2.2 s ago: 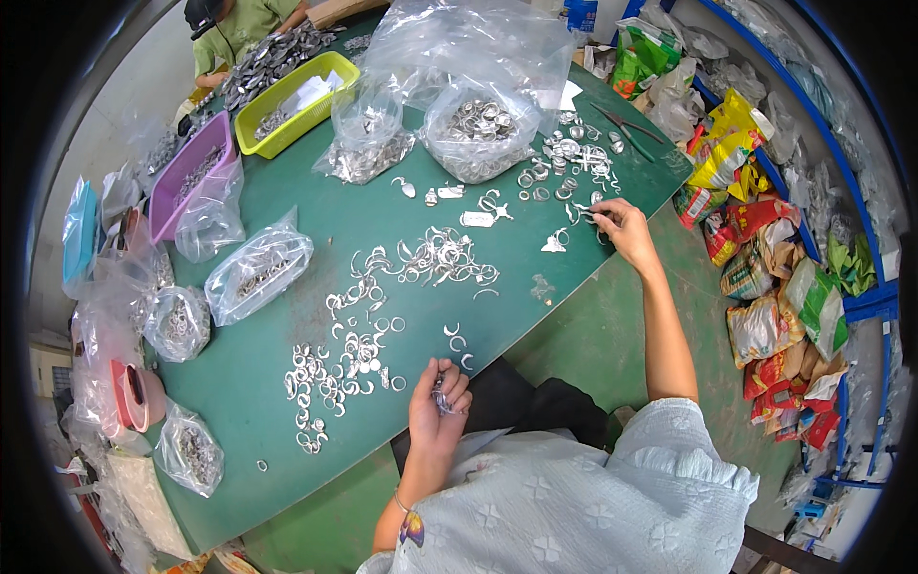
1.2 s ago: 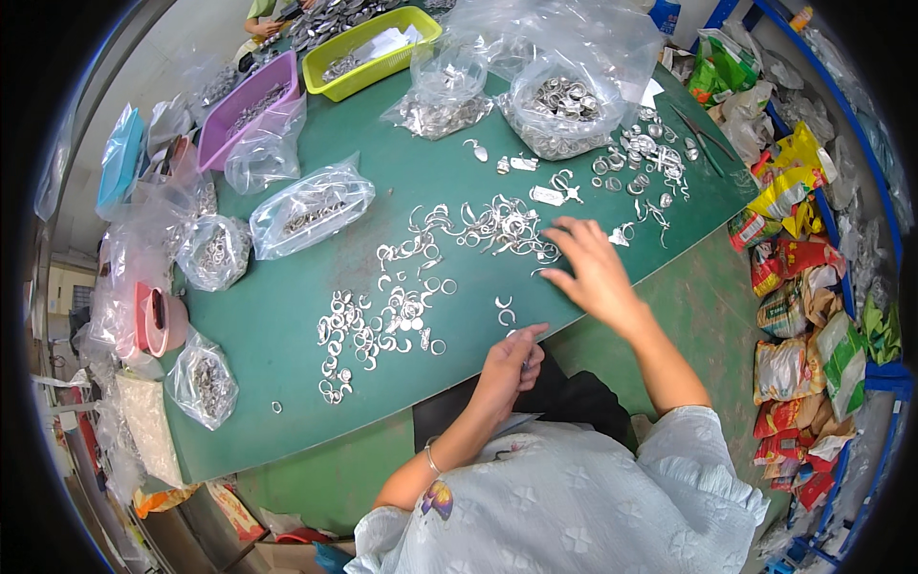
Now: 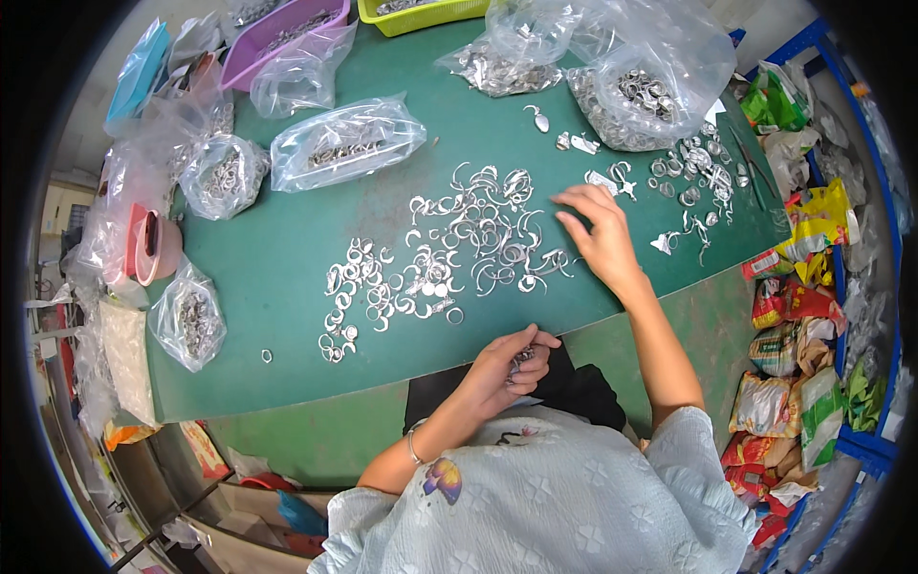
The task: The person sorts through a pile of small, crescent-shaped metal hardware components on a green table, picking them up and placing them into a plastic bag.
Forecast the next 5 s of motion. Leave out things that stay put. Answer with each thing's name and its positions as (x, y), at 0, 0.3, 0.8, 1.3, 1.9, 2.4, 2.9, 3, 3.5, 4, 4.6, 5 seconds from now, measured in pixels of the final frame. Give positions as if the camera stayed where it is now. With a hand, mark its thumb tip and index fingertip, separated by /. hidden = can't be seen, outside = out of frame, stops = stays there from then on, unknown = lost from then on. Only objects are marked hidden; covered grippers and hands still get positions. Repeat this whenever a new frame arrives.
handful of silver metal rings: (519, 360) (523, 356) (524, 361) (528, 369) (522, 370) (526, 362) (527, 346) (524, 354) (519, 348) (509, 358) (514, 369) (506, 340)
curved silver metal piece: hidden hidden (562, 260) (551, 282) (705, 249) hidden hidden hidden hidden hidden hidden hidden
left hand: (532, 328)/(555, 343) (521, 312)/(555, 317) (526, 322)/(554, 335) (528, 324)/(544, 344) (532, 329)/(550, 342) (532, 315)/(555, 316) (522, 304)/(549, 306) (519, 310)/(547, 312) (515, 307)/(542, 304) (512, 329)/(533, 322) (524, 322)/(538, 334) (496, 305)/(519, 297)
right hand: (563, 217)/(563, 205) (571, 266)/(575, 258) (573, 272)/(574, 263) (558, 283)/(564, 276) (712, 236)/(715, 235) (572, 294)/(578, 287) (554, 309)/(561, 300) (561, 269)/(566, 262) (554, 269)/(556, 259) (686, 210)/(688, 212) (559, 274)/(559, 255) (535, 304)/(540, 293)

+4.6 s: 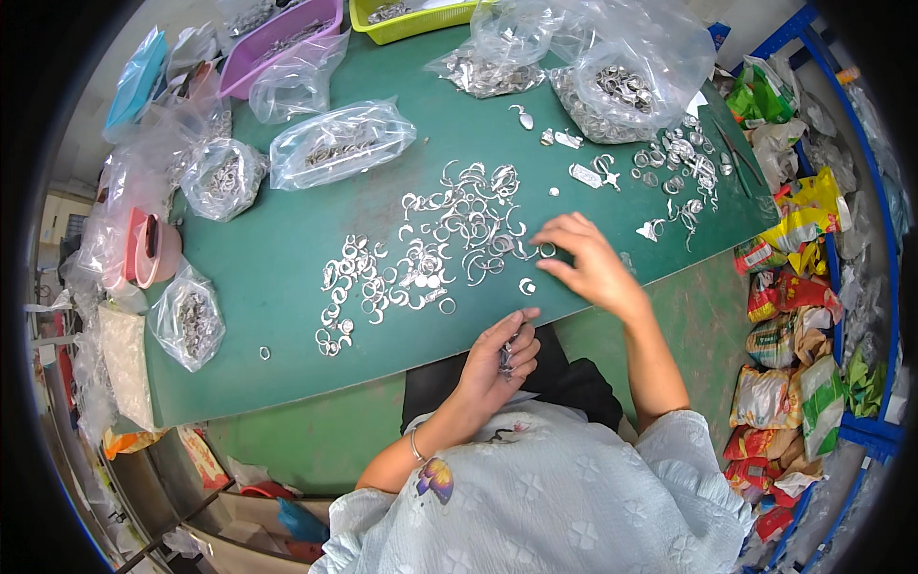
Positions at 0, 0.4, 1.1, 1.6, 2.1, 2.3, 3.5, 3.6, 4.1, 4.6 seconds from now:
handful of silver metal rings: (506, 357) (498, 330) (498, 323) (501, 325) (502, 338) (499, 336) (512, 330) (512, 329) (502, 331) (499, 335)
thin silver metal ring: hidden hidden hidden (540, 233) (547, 254) stops
curved silver metal piece: hidden hidden hidden hidden hidden (534, 194) (541, 209) (547, 210) (536, 210) (677, 205)
left hand: (514, 311)/(529, 322) (487, 296)/(509, 288) (481, 290)/(506, 288) (487, 286)/(513, 285) (505, 303)/(520, 303) (495, 303)/(510, 314) (505, 297)/(526, 290) (507, 296)/(526, 288) (491, 289)/(508, 297) (493, 290)/(504, 305)
right hand: (548, 264)/(546, 246) (525, 292)/(529, 282) (523, 257)/(523, 250) (526, 243)/(523, 229) (526, 196)/(522, 186) (541, 190)/(541, 189) (558, 208)/(557, 197) (562, 207)/(563, 198) (542, 230)/(543, 215) (680, 200)/(685, 197)

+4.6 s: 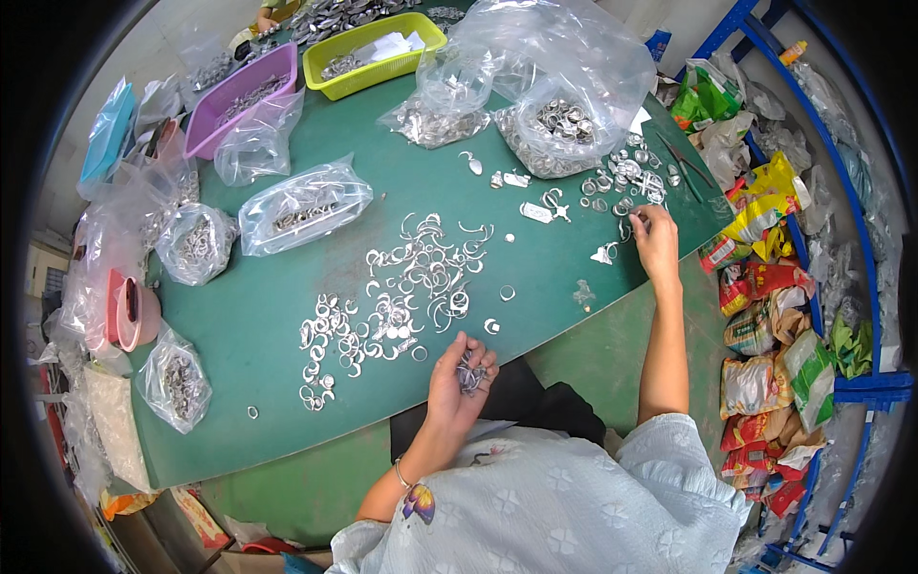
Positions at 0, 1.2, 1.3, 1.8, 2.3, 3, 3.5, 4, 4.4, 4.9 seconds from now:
handful of silver metal rings: (470, 375) (483, 366) (482, 369) (480, 369) (478, 368) (469, 351) (468, 356) (467, 370) (454, 354) (454, 362)
left hand: (459, 333)/(471, 346) (470, 334)/(493, 328) (470, 336)/(494, 326) (465, 335)/(499, 321) (464, 334)/(489, 328) (448, 325)/(470, 307) (446, 325)/(468, 312) (441, 330)/(473, 343) (429, 325)/(457, 314) (435, 339)/(453, 333)
right hand: (630, 220)/(635, 216) (506, 310)/(496, 307) (499, 310)/(488, 308) (497, 307)/(487, 307) (496, 283)/(490, 274) (486, 296)/(482, 288) (483, 292)/(484, 284) (458, 248)/(455, 239) (461, 302)/(456, 294) (447, 239)/(448, 227)

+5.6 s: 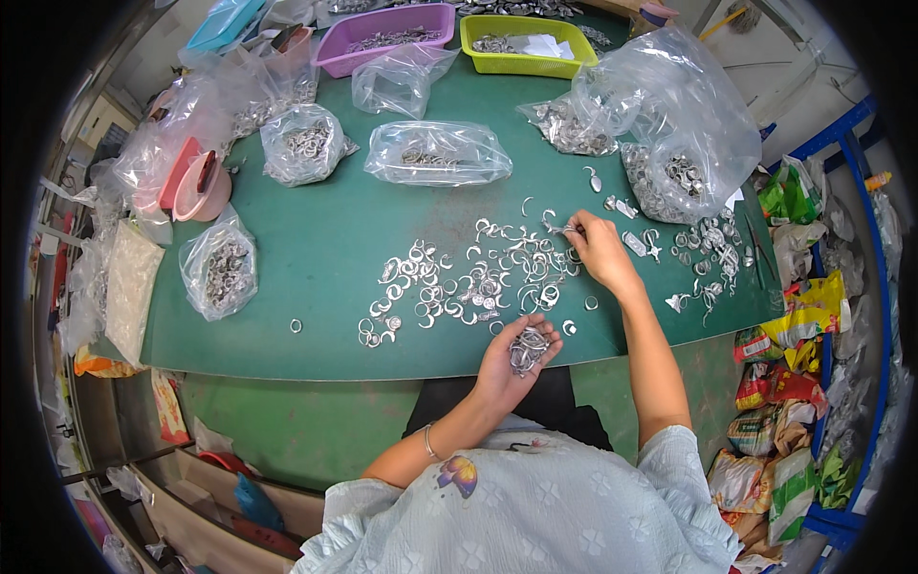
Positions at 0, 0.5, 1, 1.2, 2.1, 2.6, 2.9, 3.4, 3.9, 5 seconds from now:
handful of silver metal rings: (526, 350) (523, 338) (522, 346) (529, 337) (525, 340) (521, 342) (512, 331) (511, 338) (518, 350) (510, 350)
left hand: (521, 318)/(540, 318) (511, 303)/(536, 300) (515, 308)/(533, 312) (518, 307)/(537, 305) (511, 306)/(536, 304) (512, 312)/(531, 303) (494, 297)/(520, 291) (497, 300)/(519, 302) (514, 322)/(532, 308) (498, 318)/(520, 317)
right hand: (568, 231)/(574, 230) (547, 309)/(545, 297) (560, 256)/(563, 245) (554, 280)/(556, 271) (563, 265)/(568, 263) (540, 245)/(542, 237) (529, 280)/(525, 272) (524, 259)/(524, 253) (523, 253)/(522, 249) (518, 296)/(524, 287)

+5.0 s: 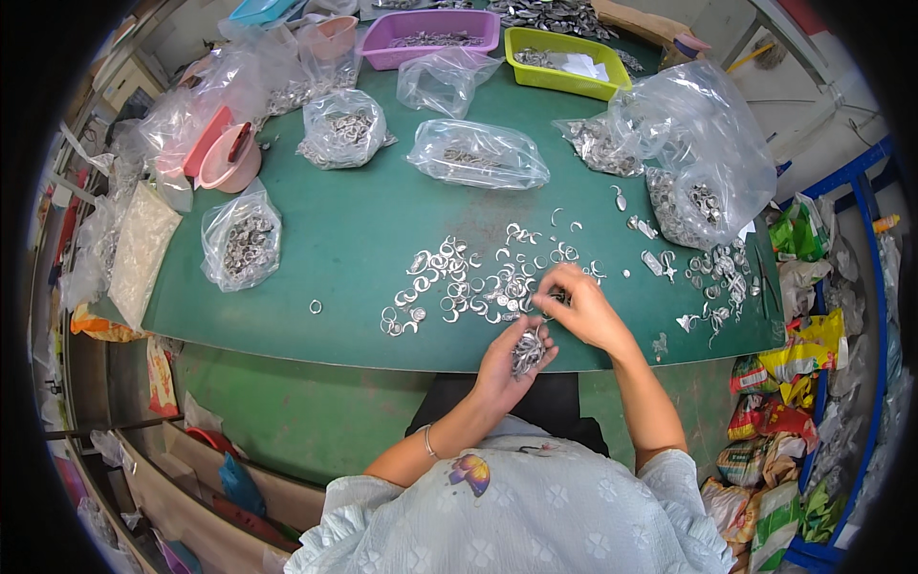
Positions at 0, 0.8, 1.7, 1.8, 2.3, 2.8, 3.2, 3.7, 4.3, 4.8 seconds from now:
handful of silver metal rings: (528, 352) (527, 360) (536, 351) (536, 348) (528, 352) (538, 351) (543, 333) stops
left hand: (520, 319)/(540, 321) (528, 331)/(544, 328) (534, 324)/(550, 313) (534, 322)/(547, 314) (527, 315)/(543, 323) (539, 320)/(552, 320) (534, 299)/(552, 300) (541, 310)/(550, 306) (541, 311)/(556, 307) (536, 306)/(558, 303)
right hand: (541, 300)/(548, 292) (556, 316)/(559, 295) (564, 317)/(558, 306) (570, 305)/(570, 292) (569, 300)/(574, 292) (587, 290)/(594, 289) (560, 324)/(567, 317) (588, 280)/(592, 275) (581, 284)/(585, 273) (589, 284)/(588, 282)

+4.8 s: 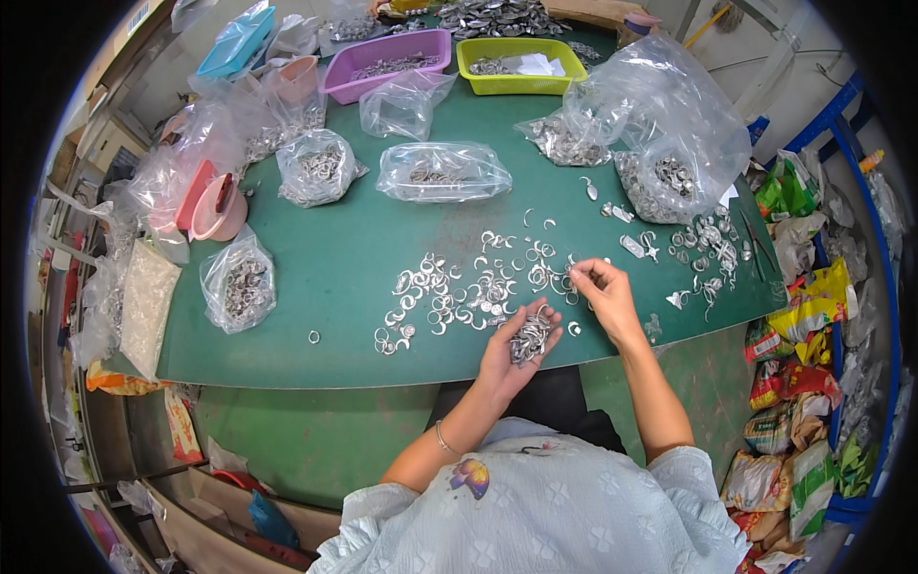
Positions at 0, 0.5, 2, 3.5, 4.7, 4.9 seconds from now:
handful of silver metal rings: (529, 337) (529, 337) (537, 341) (539, 346) (514, 347) (511, 344)
left hand: (520, 307)/(542, 301) (520, 310)/(542, 303) (548, 334)/(552, 315) (541, 329)/(552, 326) (509, 307)/(517, 331) (503, 305)/(511, 329)
right hand: (569, 278)/(569, 276) (566, 284)/(556, 283) (552, 320)/(546, 313) (542, 205)/(541, 200) (575, 278)/(578, 259) (560, 265)/(564, 249)

